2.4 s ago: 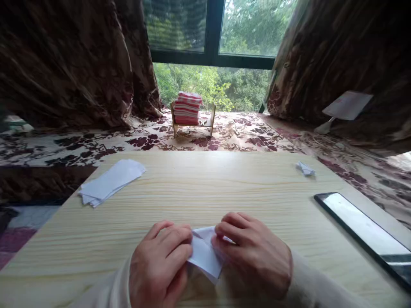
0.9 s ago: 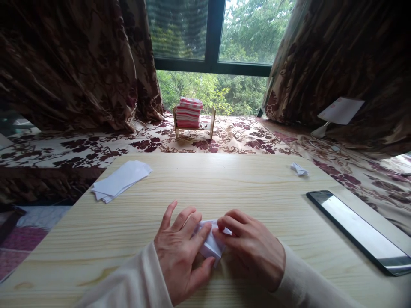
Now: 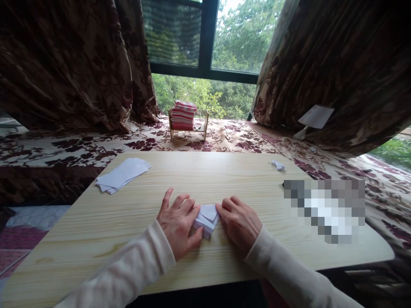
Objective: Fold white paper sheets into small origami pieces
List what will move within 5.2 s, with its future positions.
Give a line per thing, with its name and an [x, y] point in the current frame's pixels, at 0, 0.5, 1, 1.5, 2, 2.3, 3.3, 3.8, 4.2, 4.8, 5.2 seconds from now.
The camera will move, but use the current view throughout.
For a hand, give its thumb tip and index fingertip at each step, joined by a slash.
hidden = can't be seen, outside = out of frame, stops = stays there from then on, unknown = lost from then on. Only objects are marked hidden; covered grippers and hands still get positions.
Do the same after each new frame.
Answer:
white folded origami paper: [207, 220] [212, 219] [211, 217] [216, 216] [218, 219] [217, 221] [214, 187] [213, 187] [212, 187] [207, 191] [205, 191]
left hand: [203, 226]/[203, 208] [217, 232]/[208, 215] [209, 231]/[204, 212] [213, 215]/[208, 220] [214, 210]/[214, 207] [213, 211]/[212, 204] [211, 180]/[207, 189] [210, 181]/[205, 188] [209, 181]/[203, 189] [206, 181]/[202, 191] [202, 182]/[198, 192]
right hand: [222, 211]/[218, 211] [223, 210]/[207, 198] [218, 209]/[213, 203] [231, 221]/[219, 219] [220, 204]/[214, 192] [219, 204]/[218, 201] [218, 176]/[215, 176] [213, 177]/[212, 174] [213, 178]/[212, 176] [210, 185]/[213, 185] [208, 183]/[207, 182]

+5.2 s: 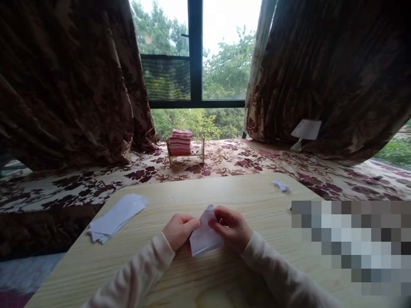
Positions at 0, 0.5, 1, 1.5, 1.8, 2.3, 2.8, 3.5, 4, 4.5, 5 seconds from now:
white folded origami paper: [205, 234] [202, 244] [202, 248] [205, 249] [206, 248] [205, 238] [205, 233] [205, 232] [206, 234] stops
left hand: [202, 223]/[198, 235] [201, 222]/[198, 234] [202, 222]/[198, 230] [204, 230]/[208, 228] [198, 228]/[204, 228] [199, 228]/[205, 227] [201, 228]/[208, 224] [200, 216]/[201, 218] [203, 219]/[197, 226] stops
right hand: [209, 223]/[208, 221] [211, 226]/[200, 225] [211, 228]/[196, 224] [210, 229]/[197, 223] [209, 228]/[196, 224] [211, 225]/[207, 222] [210, 216]/[218, 231] [209, 219]/[213, 230] stops

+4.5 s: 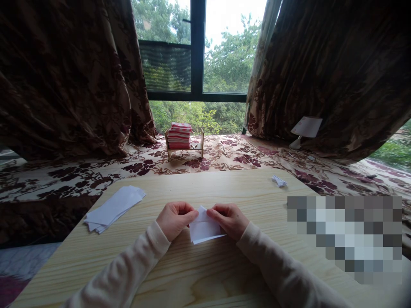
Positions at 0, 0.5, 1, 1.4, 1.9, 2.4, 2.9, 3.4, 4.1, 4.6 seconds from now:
white folded origami paper: [204, 227] [205, 227] [205, 228] [205, 229] [206, 229] [209, 234] [207, 224] [201, 234] [201, 230] [203, 228]
left hand: [200, 213]/[195, 217] [200, 214]/[194, 217] [200, 216]/[194, 219] [200, 217]/[194, 217] [203, 217]/[202, 226] [203, 220]/[202, 232] [201, 212]/[201, 221] [202, 209]/[200, 217] [198, 208]/[198, 215] [205, 213]/[204, 217]
right hand: [207, 211]/[210, 222] [207, 211]/[211, 222] [207, 212]/[210, 222] [208, 211]/[210, 222] [207, 210]/[206, 214] [205, 214]/[206, 217] [209, 207]/[208, 215] [205, 215]/[208, 224] [207, 213]/[211, 222] [203, 214]/[205, 219]

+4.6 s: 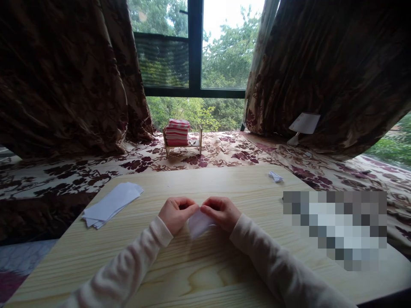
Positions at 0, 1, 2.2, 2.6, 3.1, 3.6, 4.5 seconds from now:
white folded origami paper: [200, 222] [204, 196] [202, 192] [200, 192] [197, 199] [196, 231] [208, 232]
left hand: [202, 208]/[201, 212] [204, 207]/[203, 214] [201, 201]/[197, 208] [199, 199]/[197, 209] [194, 207]/[190, 201] [184, 232]/[190, 215] [200, 254]/[210, 243]
right hand: [200, 209]/[202, 214] [203, 203]/[210, 212] [201, 204]/[204, 210] [199, 204]/[201, 209] [200, 210]/[206, 216] [204, 228]/[202, 228] [206, 215]/[203, 216]

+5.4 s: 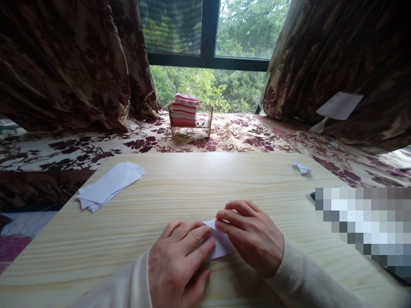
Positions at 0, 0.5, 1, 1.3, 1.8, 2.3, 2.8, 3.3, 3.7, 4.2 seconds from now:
left hand: [206, 264]/[221, 245] [206, 263]/[218, 245] [207, 262]/[220, 245] [208, 264]/[218, 236] [208, 263]/[219, 239] [205, 264]/[219, 239] [209, 262]/[220, 240] stops
right hand: [220, 227]/[215, 228] [223, 236]/[215, 233] [223, 237]/[217, 237] [223, 237]/[218, 237] [223, 238]/[218, 237] [225, 239]/[218, 237] [226, 238]/[218, 237] [227, 240]/[219, 240] [225, 239]/[219, 237] [225, 241]/[221, 241]

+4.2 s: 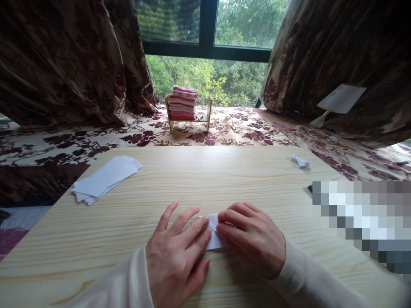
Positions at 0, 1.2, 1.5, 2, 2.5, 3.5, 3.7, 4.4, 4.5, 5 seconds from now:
white folded origami paper: [214, 233] [215, 238] [222, 240] [217, 237] [221, 239] [221, 240] [220, 240] [215, 246] stops
left hand: [208, 253]/[218, 233] [208, 268]/[216, 243] [216, 286]/[218, 251] [202, 266]/[210, 240] [210, 257]/[221, 240] [212, 260]/[223, 242] [210, 258]/[222, 241] [207, 259]/[218, 246] [207, 260]/[218, 248] [204, 264]/[217, 253]
right hand: [221, 232]/[217, 233] [230, 229]/[226, 234] [257, 222]/[249, 227] [229, 249]/[219, 235] [239, 230]/[227, 225] [222, 218]/[220, 216] [224, 218]/[223, 219] [217, 232]/[212, 234] [216, 233]/[210, 233] [214, 239]/[214, 243]

